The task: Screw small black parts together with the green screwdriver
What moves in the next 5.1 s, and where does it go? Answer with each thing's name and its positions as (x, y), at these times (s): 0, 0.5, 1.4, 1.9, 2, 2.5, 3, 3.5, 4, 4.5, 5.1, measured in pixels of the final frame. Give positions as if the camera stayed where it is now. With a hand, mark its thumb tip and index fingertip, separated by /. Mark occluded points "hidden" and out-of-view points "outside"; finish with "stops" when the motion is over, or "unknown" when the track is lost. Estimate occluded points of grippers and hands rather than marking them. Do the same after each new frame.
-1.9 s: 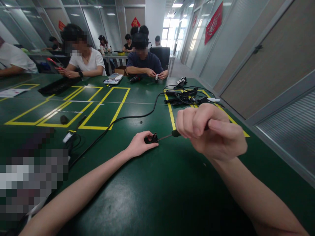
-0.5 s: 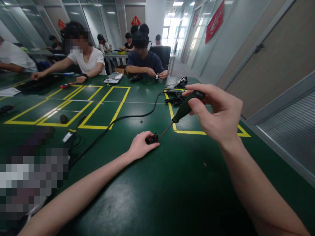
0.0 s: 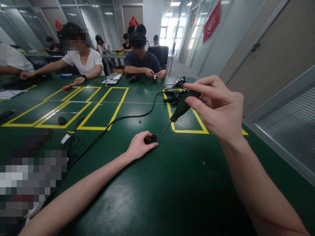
green screwdriver: (178, 112) (177, 110) (178, 111) (177, 112) (177, 113) (180, 112) (177, 111) (180, 116) (198, 113) (187, 114) (179, 118)
right hand: (185, 99)/(182, 89) (185, 100)/(184, 91) (191, 97)/(185, 89) (188, 100)/(185, 90) (185, 101)/(186, 93) (191, 98)/(189, 91) (192, 97)/(184, 90) (189, 102)/(189, 102) (198, 89)/(207, 97) (187, 98)/(193, 100) (177, 105)/(188, 106)

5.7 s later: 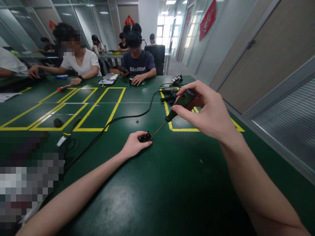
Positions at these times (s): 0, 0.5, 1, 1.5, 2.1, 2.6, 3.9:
green screwdriver: (173, 113) (173, 112) (171, 113) (172, 114) (170, 113) (170, 114) (193, 109)
right hand: (172, 109)/(176, 100) (176, 106)/(169, 87) (177, 105)/(169, 88) (177, 105)/(167, 91) (176, 102)/(172, 89) (176, 102)/(170, 91) (204, 97)/(205, 83)

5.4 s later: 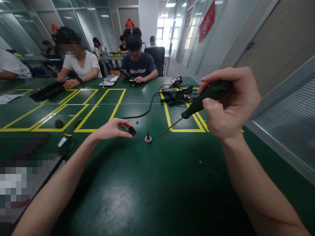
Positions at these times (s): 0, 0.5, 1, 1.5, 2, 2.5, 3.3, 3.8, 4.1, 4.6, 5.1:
green screwdriver: (191, 109) (191, 110) (192, 110) (191, 111) (191, 112) (190, 113) (188, 114) stops
small black plastic housing: (132, 131) (132, 139) (133, 139) (133, 139) (138, 140) (143, 140) (97, 120) (94, 118) (91, 117) (88, 115) (92, 117)
black shaft with round silver base: (148, 138) (148, 138) (148, 138) (148, 138) (148, 138) (148, 138) (100, 117) (95, 123) stops
left hand: (133, 137)/(134, 130) (133, 145)/(134, 139) (128, 123)/(127, 123) (137, 149)/(141, 133) (140, 147)/(142, 139) (153, 146)/(147, 142) (106, 120)/(101, 122) (104, 126)/(95, 127) (94, 129)/(92, 128) (87, 113)/(82, 112) (91, 116)/(89, 115)
right hand: (198, 98)/(201, 86) (198, 100)/(200, 87) (197, 101)/(198, 89) (199, 104)/(196, 90) (200, 106)/(196, 91) (198, 105)/(194, 92) (192, 107)/(190, 95) (188, 108)/(187, 96) (188, 109)/(186, 96) (187, 108)/(185, 96) (185, 108)/(184, 96)

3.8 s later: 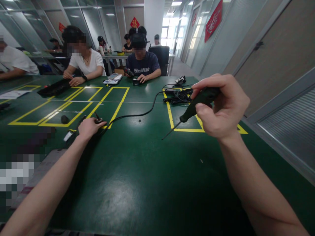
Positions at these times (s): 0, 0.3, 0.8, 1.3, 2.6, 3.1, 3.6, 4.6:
green screwdriver: (189, 113) (189, 113) (188, 113) (188, 112) (187, 113) (189, 113) (190, 112) (195, 112)
small black plastic housing: (97, 115) (95, 114) (92, 112) (96, 114) hidden (95, 117) (102, 116) (154, 141)
black shaft with round silver base: (98, 119) (99, 120) (99, 120) (99, 120) hidden (98, 120) (106, 118) (157, 140)
left hand: (107, 123)/(99, 124) (97, 125)/(95, 125) (91, 110)/(87, 109) (95, 113)/(93, 112) unknown
right hand: (190, 106)/(190, 94) (190, 107)/(189, 94) (189, 106)/(188, 94) (188, 107)/(187, 94) (192, 104)/(188, 96) (194, 103)/(190, 94) (196, 101)/(192, 94) (207, 98)/(201, 89)

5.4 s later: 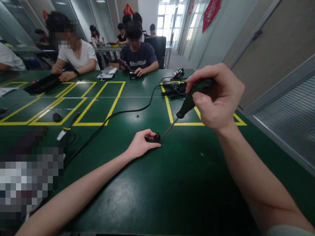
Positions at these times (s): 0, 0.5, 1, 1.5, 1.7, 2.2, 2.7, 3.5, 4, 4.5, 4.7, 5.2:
green screwdriver: (186, 108) (183, 107) (181, 104) (182, 105) (186, 105) (184, 105) (182, 106) (180, 106) (182, 105) (178, 104) (180, 102) (178, 98)
small black plastic housing: (155, 138) (154, 138) (155, 138) (155, 139) (155, 139) (155, 138) (155, 138) (155, 139) (156, 139) (155, 139) (155, 139) (150, 132)
black shaft with round silver base: (158, 137) (158, 137) (157, 137) (158, 137) (158, 137) (158, 137) (158, 137) (158, 137) (159, 138) (158, 138) (158, 137) (152, 130)
left hand: (161, 146)/(155, 140) (161, 146)/(156, 140) (161, 145)/(156, 140) (162, 145)/(156, 140) (162, 145)/(156, 140) (162, 145)/(156, 140) (161, 143)/(156, 140) (161, 145)/(156, 140) (161, 145)/(156, 141) (161, 145)/(156, 141) (161, 144)/(156, 140) (156, 137)/(151, 135)
right hand: (189, 95)/(186, 87) (185, 86)/(180, 85) (186, 87)/(176, 75) (184, 79)/(177, 69) (191, 77)/(179, 72) (189, 82)/(178, 67) (187, 85)/(182, 73) (187, 89)/(183, 77) (194, 86)/(184, 70) (190, 88)/(187, 72) (188, 86)/(187, 76) (189, 81)/(189, 73)

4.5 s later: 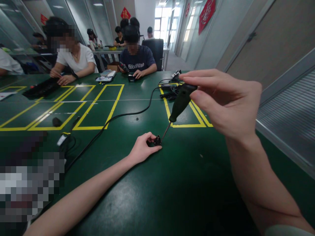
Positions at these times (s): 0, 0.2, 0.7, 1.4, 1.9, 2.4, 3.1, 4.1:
green screwdriver: (177, 109) (179, 108) (177, 103) stops
small black plastic housing: (156, 142) (155, 141) (150, 135) stops
black shaft with round silver base: (158, 140) (158, 140) (152, 133) stops
left hand: (161, 147)/(156, 143) (161, 147)/(156, 143) (156, 140)/(151, 137) stops
right hand: (188, 94)/(184, 80) (186, 92)/(185, 84) (187, 87)/(186, 79) (185, 88)/(182, 79) (185, 87)/(179, 76) (184, 89)/(178, 76) (182, 90)/(177, 79) (182, 90)/(177, 76)

